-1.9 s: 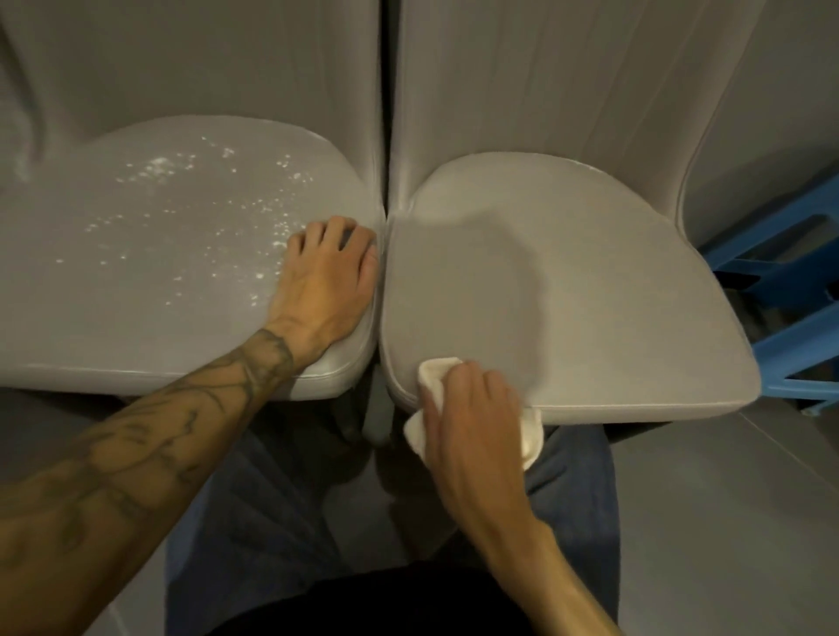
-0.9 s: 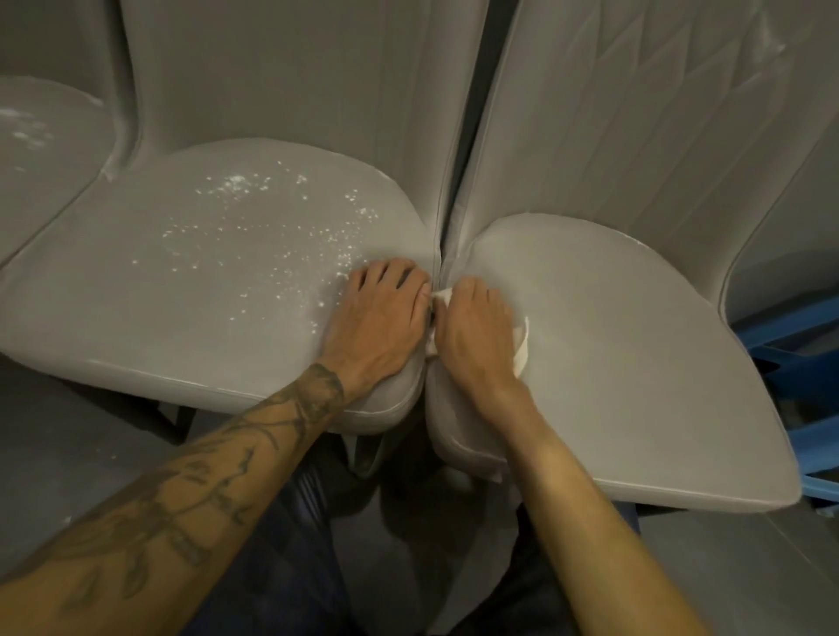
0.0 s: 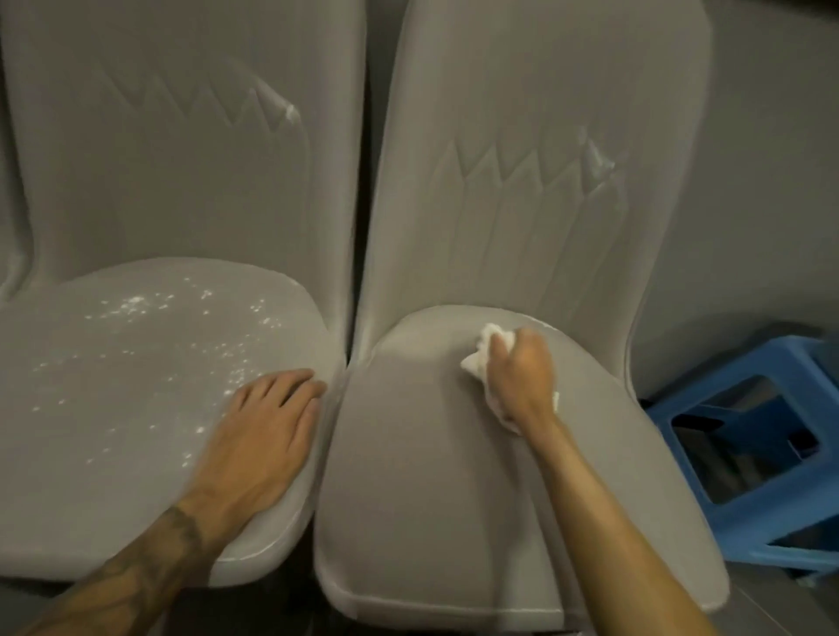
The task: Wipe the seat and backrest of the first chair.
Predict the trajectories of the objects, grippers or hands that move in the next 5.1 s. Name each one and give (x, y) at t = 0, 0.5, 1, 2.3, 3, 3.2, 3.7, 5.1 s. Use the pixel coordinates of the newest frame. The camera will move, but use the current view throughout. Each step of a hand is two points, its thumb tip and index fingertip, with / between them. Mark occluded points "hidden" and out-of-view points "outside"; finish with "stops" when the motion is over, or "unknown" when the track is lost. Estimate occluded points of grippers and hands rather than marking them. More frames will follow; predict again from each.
white cleaning cloth: (486, 357) (559, 337) (549, 330) (480, 304) (436, 308) (383, 337) (386, 347) (537, 177)
left hand: (313, 403)/(320, 389) (343, 370)/(339, 373) (359, 353)/(352, 341) (357, 354)/(351, 338) (347, 352)/(352, 334) (343, 354)/(351, 335) (341, 354)/(349, 335) (424, 151)/(413, 101)
right hand: (500, 331)/(508, 346) (569, 337)/(581, 340) (561, 325)/(560, 336) (491, 306)/(491, 307) (446, 300)/(445, 302) (388, 348)/(376, 339) (405, 336)/(401, 333) (555, 176)/(558, 177)

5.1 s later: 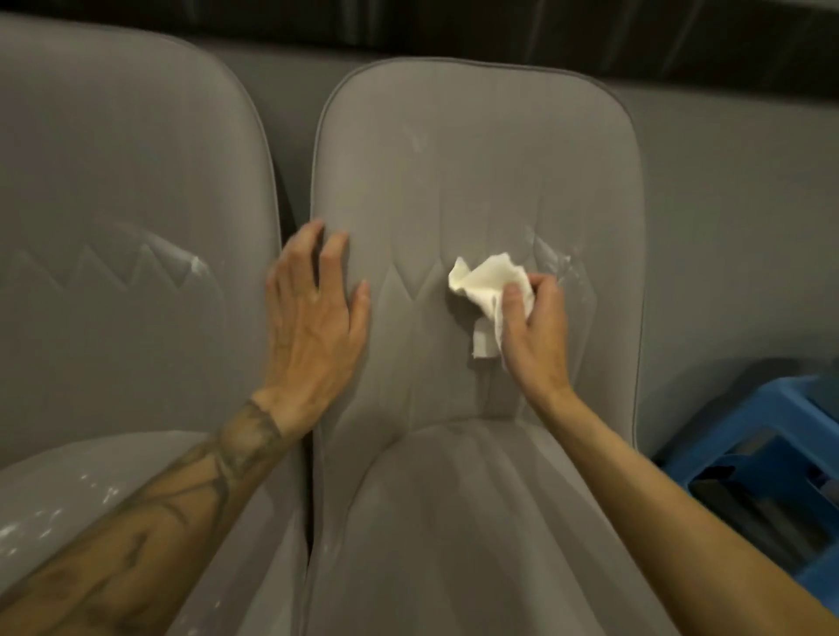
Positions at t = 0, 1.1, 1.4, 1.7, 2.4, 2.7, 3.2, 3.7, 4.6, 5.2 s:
white cleaning cloth: (493, 288) (570, 150) (577, 99) (559, 183) (573, 149) (575, 114) (575, 111) (554, 198) (549, 231) (507, 217)
left hand: (360, 286)/(337, 237) (358, 221)/(336, 162) stops
right hand: (513, 287)/(515, 285) (568, 158)/(591, 148) (578, 101)/(601, 97) (564, 187)/(586, 179) (574, 160)/(598, 154) (575, 122)/(599, 115) (577, 121)/(599, 116) (562, 207)/(586, 200) (562, 238)/(580, 227) (519, 223)/(536, 214)

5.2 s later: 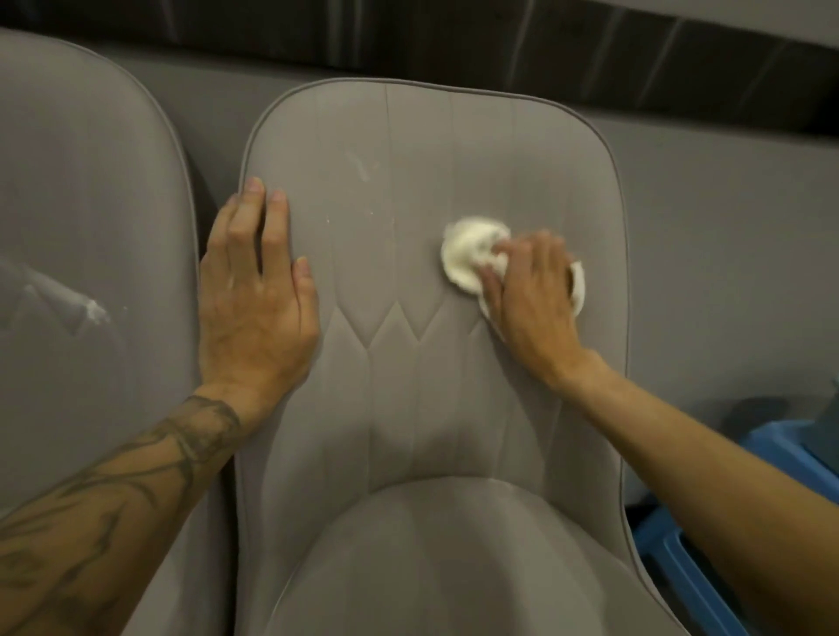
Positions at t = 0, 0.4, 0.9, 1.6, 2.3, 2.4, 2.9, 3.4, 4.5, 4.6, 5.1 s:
white cleaning cloth: (475, 253) (484, 206) (451, 247) (468, 217) (416, 396) (417, 396) (399, 282) (396, 278) (392, 312) (413, 186) (357, 83)
right hand: (488, 261)/(507, 250) (490, 223)/(516, 218) (461, 255)/(484, 248) (475, 227)/(496, 219) (426, 393)/(432, 376) (431, 391)/(436, 371) (411, 284)/(428, 271) (409, 281)/(426, 270) (401, 314)/(417, 299) (421, 198)/(445, 201) (368, 86)/(393, 91)

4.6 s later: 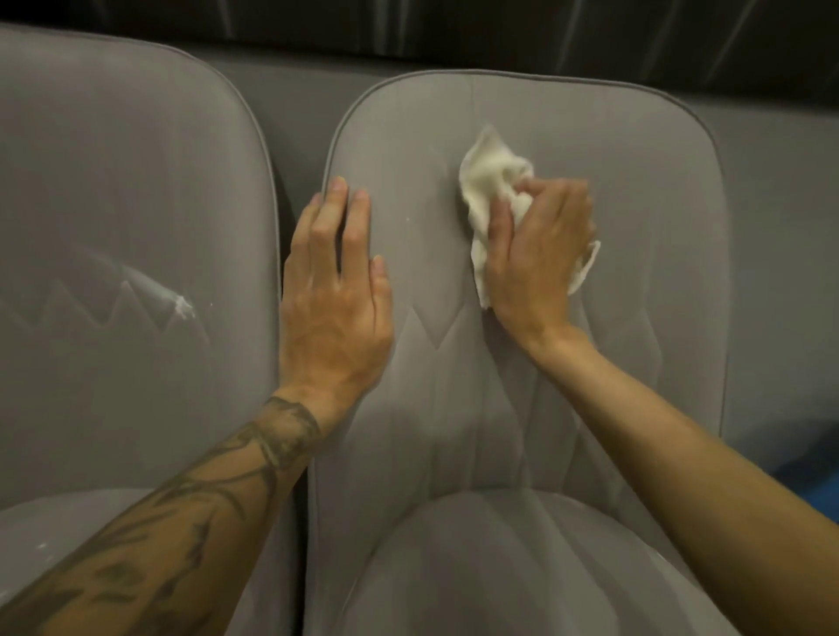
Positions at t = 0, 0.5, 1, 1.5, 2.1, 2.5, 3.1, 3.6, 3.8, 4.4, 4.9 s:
white cleaning cloth: (494, 184) (444, 76) (417, 97) (407, 176) (399, 362) (417, 273) (406, 420) (332, 192) (313, 174) (313, 285) (319, 626)
left hand: (370, 256)/(347, 189) (366, 257)/(346, 192) (363, 258)/(347, 191) (359, 260)/(347, 200) (328, 333)/(304, 260) (318, 356)/(303, 286) (315, 355)/(300, 287) (315, 356)/(303, 289) (314, 360)/(302, 303) (262, 504)/(263, 449) (254, 600)/(263, 535)
right hand: (504, 196)/(527, 199) (457, 78)/(479, 83) (428, 107)/(451, 110) (415, 188)/(435, 185) (400, 367)/(419, 348) (422, 286)/(442, 273) (408, 422)/(418, 400) (341, 206)/(363, 195) (321, 186)/(348, 171) (329, 296)/(354, 283) (335, 631)/(357, 607)

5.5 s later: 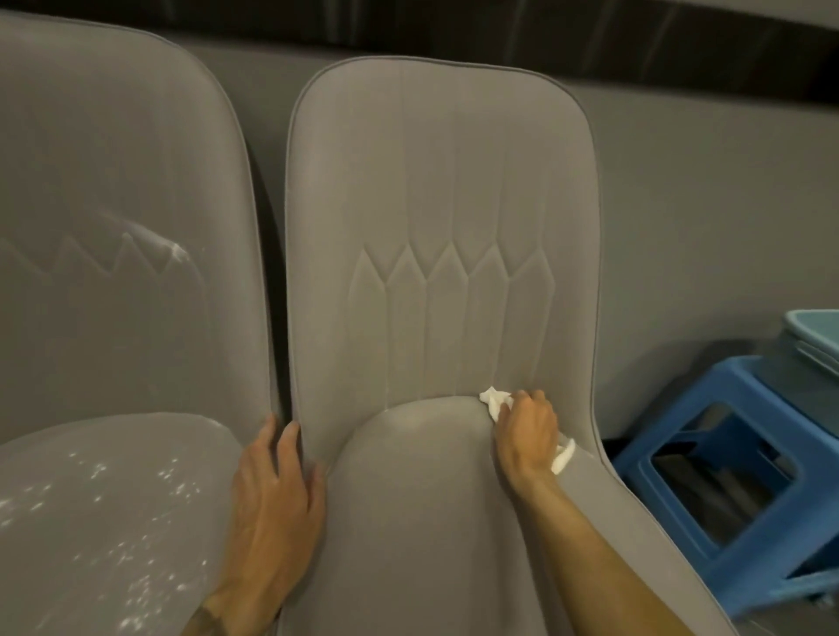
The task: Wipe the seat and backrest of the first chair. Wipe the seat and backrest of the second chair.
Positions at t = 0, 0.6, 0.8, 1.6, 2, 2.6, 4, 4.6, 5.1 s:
white cleaning cloth: (497, 403) (461, 400) (483, 400) (440, 449) (282, 547) (148, 579) (93, 504) (203, 462) (176, 446)
left hand: (314, 483)/(288, 440) (325, 479)/(291, 436) (323, 480)/(288, 436) (295, 475)/(287, 421) (241, 521)/(261, 471) outside/(7, 554) outside outside outside
right hand: (517, 405)/(514, 410) (473, 399)/(478, 411) (498, 400)/(497, 409) (452, 446)/(449, 441) (295, 546)/(304, 531) (150, 595)/(187, 567) (95, 521)/(127, 505) (204, 470)/(231, 462) (181, 452)/(208, 444)

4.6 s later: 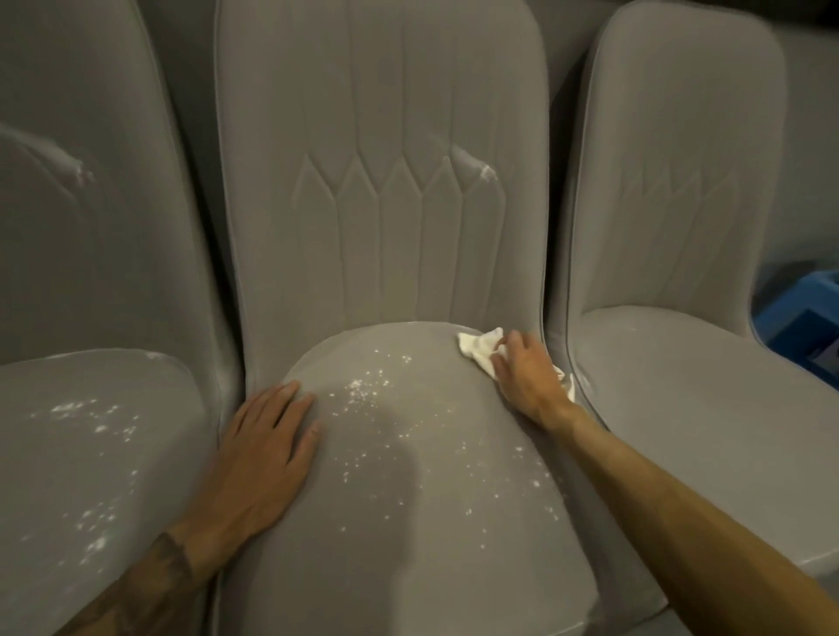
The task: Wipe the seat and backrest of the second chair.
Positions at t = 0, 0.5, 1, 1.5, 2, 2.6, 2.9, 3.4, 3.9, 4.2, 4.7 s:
white cleaning cloth: (486, 350) (451, 342) (444, 336) (393, 340) (351, 355) (329, 388) (304, 397) (298, 394) (312, 380) (296, 398) (276, 394)
left hand: (316, 425)/(311, 394) (272, 432)/(277, 417) (272, 432)/(277, 415) (270, 431)/(278, 414) (270, 430)/(278, 411) (265, 433)/(273, 410) (263, 432)/(272, 408) (255, 437)/(270, 409) (253, 441)/(262, 414) (244, 443)/(252, 414) (217, 468)/(223, 442)
right hand: (497, 354)/(507, 350) (465, 344)/(476, 340) (455, 340)/(466, 334) (404, 345)/(415, 338) (362, 361)/(371, 353) (348, 388)/(351, 378) (319, 403)/(325, 391) (310, 398)/(315, 388) (323, 383)/(332, 373) (309, 404)/(320, 392) (289, 399)/(298, 383)

